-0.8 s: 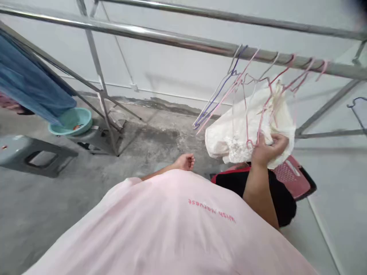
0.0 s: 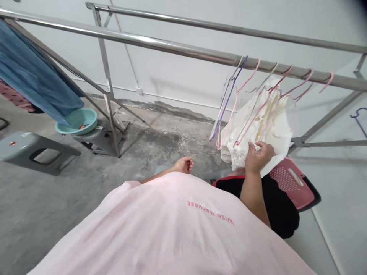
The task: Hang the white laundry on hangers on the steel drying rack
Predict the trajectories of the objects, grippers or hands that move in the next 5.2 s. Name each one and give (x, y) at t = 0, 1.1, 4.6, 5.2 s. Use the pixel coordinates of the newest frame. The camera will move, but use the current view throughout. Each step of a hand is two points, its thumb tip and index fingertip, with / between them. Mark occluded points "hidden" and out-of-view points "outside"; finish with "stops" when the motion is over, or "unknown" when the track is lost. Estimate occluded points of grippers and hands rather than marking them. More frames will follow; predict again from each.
cream lace garment: (264, 130) (271, 129) (306, 218) (306, 218)
light pink plastic hanger: (318, 90) (318, 90) (318, 90) (302, 113)
left hand: (191, 159)/(191, 161) (269, 158)/(269, 163) (239, 173)/(239, 175) (235, 174)/(233, 176)
right hand: (251, 142)/(255, 145) (249, 152)/(253, 150) (289, 144)/(296, 134) (261, 135)/(273, 128)

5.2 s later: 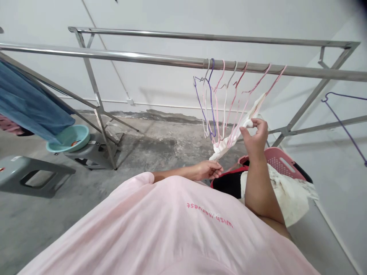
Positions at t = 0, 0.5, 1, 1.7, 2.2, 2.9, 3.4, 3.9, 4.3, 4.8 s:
white garment: (238, 134) (244, 141) (245, 145) (248, 145) (257, 149) (249, 138) (238, 132) (237, 142) (226, 176) (221, 164)
light pink plastic hanger: (261, 103) (269, 105) (273, 109) (273, 110) (271, 108) (268, 105) (259, 106) stops
left hand: (223, 168)/(221, 170) (225, 163)/(224, 161) (226, 169)/(227, 162) (225, 172)/(227, 169) (225, 172)/(226, 170) (259, 149)/(271, 128) (252, 144)/(266, 131) (235, 138)/(236, 116) (224, 178)/(232, 163) unknown
right hand: (241, 128)/(251, 120) (246, 143)/(253, 145) (256, 150)/(266, 147) (263, 152)/(271, 148) unknown

